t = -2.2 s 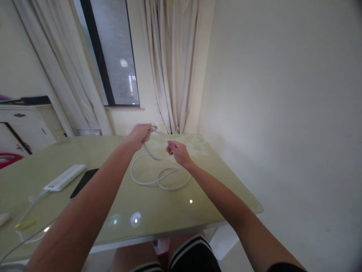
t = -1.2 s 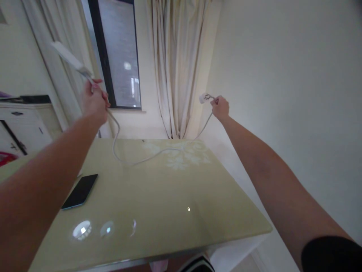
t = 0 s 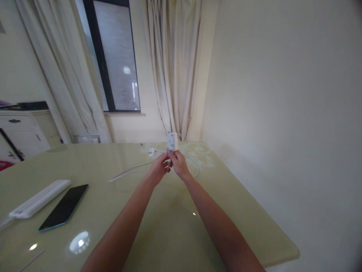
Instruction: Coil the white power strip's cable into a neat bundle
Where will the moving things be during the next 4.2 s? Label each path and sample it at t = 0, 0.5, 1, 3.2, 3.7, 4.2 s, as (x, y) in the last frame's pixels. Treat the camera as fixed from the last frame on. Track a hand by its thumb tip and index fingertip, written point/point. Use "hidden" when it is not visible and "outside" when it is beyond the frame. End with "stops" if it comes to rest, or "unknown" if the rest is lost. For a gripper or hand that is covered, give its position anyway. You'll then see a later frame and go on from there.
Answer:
white power strip with cable and plug: (172, 141) (177, 148) (166, 154) (345, 113) (209, 159) (181, 164)
left hand: (170, 153)/(171, 156) (183, 164)/(177, 159) (169, 150)/(161, 148) unknown
right hand: (168, 152)/(166, 153) (181, 145)/(176, 156) (165, 151)/(165, 147) (300, 123)/(294, 134) (181, 157)/(181, 164) unknown

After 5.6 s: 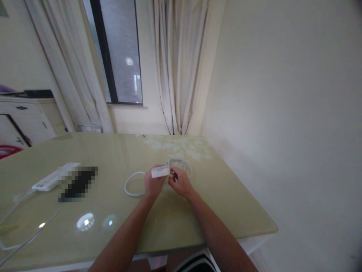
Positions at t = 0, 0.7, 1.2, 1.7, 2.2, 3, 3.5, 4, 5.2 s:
white power strip with cable and plug: (161, 172) (165, 157) (159, 140) (93, 135) (69, 143) (155, 146) (189, 166) (186, 167) (166, 175)
left hand: (168, 170)/(166, 169) (167, 166)/(169, 167) (166, 147)/(166, 150) unknown
right hand: (170, 177)/(165, 172) (167, 181)/(162, 173) (176, 174)/(168, 171) (250, 176)/(244, 176) (254, 141)/(253, 146) (173, 160)/(169, 165) (167, 172)/(168, 166) (167, 171)/(169, 165) (170, 168)/(167, 166)

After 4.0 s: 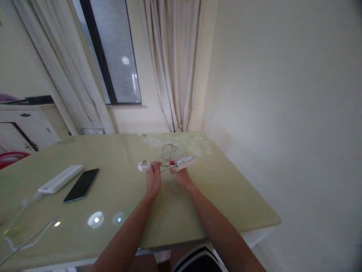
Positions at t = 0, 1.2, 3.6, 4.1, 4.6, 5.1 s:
white power strip with cable and plug: (186, 162) (166, 172) (207, 178) (164, 187) (171, 188) (169, 190)
right hand: (167, 168)/(169, 162) (169, 165)/(167, 163) (190, 160)/(191, 167) (157, 170)/(156, 173) (162, 171)/(161, 174) (161, 173)/(160, 178)

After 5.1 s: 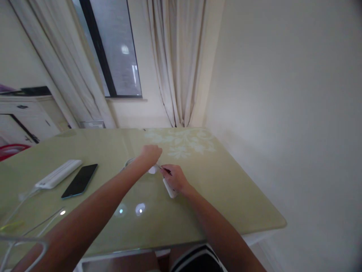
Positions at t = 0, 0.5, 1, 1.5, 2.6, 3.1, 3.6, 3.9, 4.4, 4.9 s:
white power strip with cable and plug: (170, 188) (169, 185) (161, 158) hidden (149, 146) (150, 147) (182, 149) (198, 155) (204, 145) (199, 145)
left hand: (162, 147)/(155, 151) (158, 170)/(155, 168) (140, 155)/(141, 157) unknown
right hand: (162, 170)/(161, 176) (161, 167)/(161, 167) (170, 159)/(170, 156) (167, 163)/(168, 159) (178, 158)/(178, 158) (177, 159)/(177, 158) (184, 150)/(177, 162) (189, 153)/(186, 156) (187, 154)/(188, 152) (182, 157)/(183, 152)

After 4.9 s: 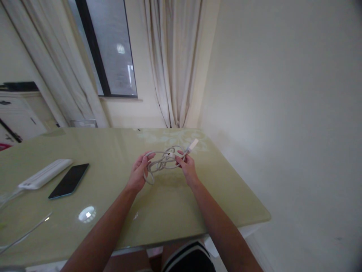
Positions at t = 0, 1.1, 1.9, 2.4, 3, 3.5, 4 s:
white power strip with cable and plug: (192, 145) (186, 155) (203, 154) (209, 150) (190, 157) (190, 166) (191, 167)
left hand: (146, 155)/(148, 153) (167, 165)/(166, 159) (136, 156)/(135, 152) (154, 160)/(152, 154) (148, 154)/(153, 159) (148, 157)/(151, 157) (147, 157)/(148, 159)
right hand: (175, 156)/(177, 152) (164, 163)/(166, 164) (187, 151)/(186, 154) (190, 151)/(187, 150) (181, 153)/(178, 162) (152, 159)/(152, 156) (187, 151)/(188, 149)

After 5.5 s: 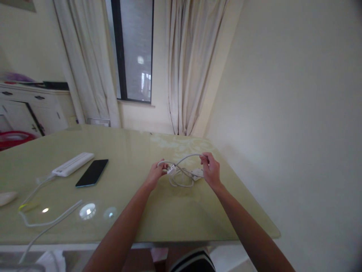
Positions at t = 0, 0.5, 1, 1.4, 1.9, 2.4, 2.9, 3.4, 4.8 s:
white power strip with cable and plug: (199, 174) (182, 169) (176, 172) (178, 171) (177, 168) (176, 175) (185, 181) (188, 180) (189, 185)
left hand: (166, 160)/(164, 169) (151, 159)/(151, 162) (145, 160)/(143, 155) (161, 168)/(160, 165) (158, 158)/(160, 158) (165, 163)/(165, 164) (172, 155)/(172, 160) (174, 145)/(173, 151) (175, 142)/(174, 143)
right hand: (201, 157)/(199, 158) (222, 150)/(219, 156) (219, 159)/(215, 164) (222, 160)/(216, 164) (213, 158)/(210, 165) (216, 158)/(210, 170) (194, 146)/(187, 160) (184, 141)/(181, 149) (178, 144)/(179, 142)

